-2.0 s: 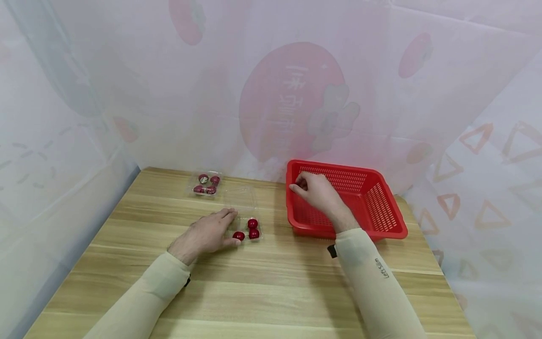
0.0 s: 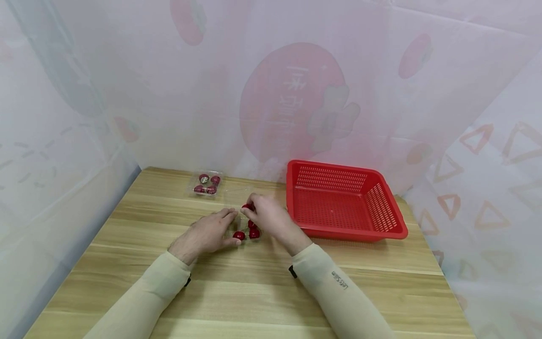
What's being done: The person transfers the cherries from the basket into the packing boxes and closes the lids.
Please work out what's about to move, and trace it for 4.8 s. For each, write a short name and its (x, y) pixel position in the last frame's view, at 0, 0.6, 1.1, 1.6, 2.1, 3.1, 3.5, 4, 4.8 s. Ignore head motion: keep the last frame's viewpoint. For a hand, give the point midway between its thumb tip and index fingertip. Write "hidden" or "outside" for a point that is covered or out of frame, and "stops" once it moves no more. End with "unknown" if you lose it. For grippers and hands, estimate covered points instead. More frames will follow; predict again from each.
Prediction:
red cherry: (248, 207) (242, 220) (239, 226) stops
left hand: (233, 227) (233, 227) (231, 228) (230, 231) (230, 231) (232, 194) (235, 187) stops
right hand: (238, 210) (237, 212) (240, 217) (243, 234) stops

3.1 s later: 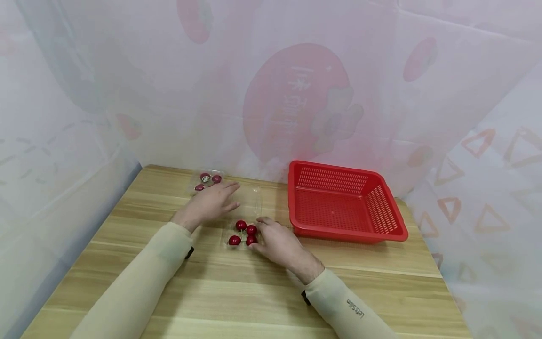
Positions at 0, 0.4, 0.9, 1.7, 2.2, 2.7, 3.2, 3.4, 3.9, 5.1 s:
left hand: (233, 193) (236, 187) (236, 185) (233, 186) (234, 195) (237, 212) (236, 226) (236, 231) (233, 236) (227, 223)
right hand: (246, 234) (246, 235) (247, 235) (246, 232) (247, 233) (248, 234) (251, 235) (250, 236) (252, 229) (252, 224)

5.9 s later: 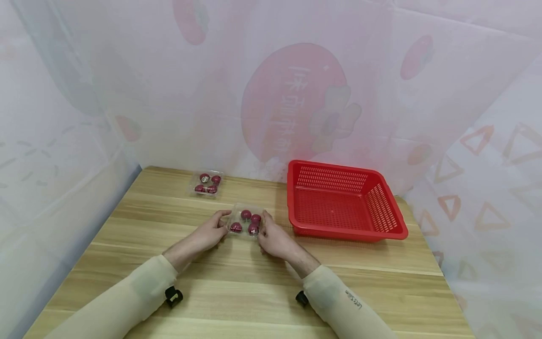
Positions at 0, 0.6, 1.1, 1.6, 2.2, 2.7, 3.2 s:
clear plastic clamshell box: (246, 222) (245, 219) (245, 220) (244, 220) (245, 221) (237, 221) (212, 217)
left hand: (223, 219) (226, 214) (225, 214) (221, 218) (237, 222) (235, 227) (212, 222)

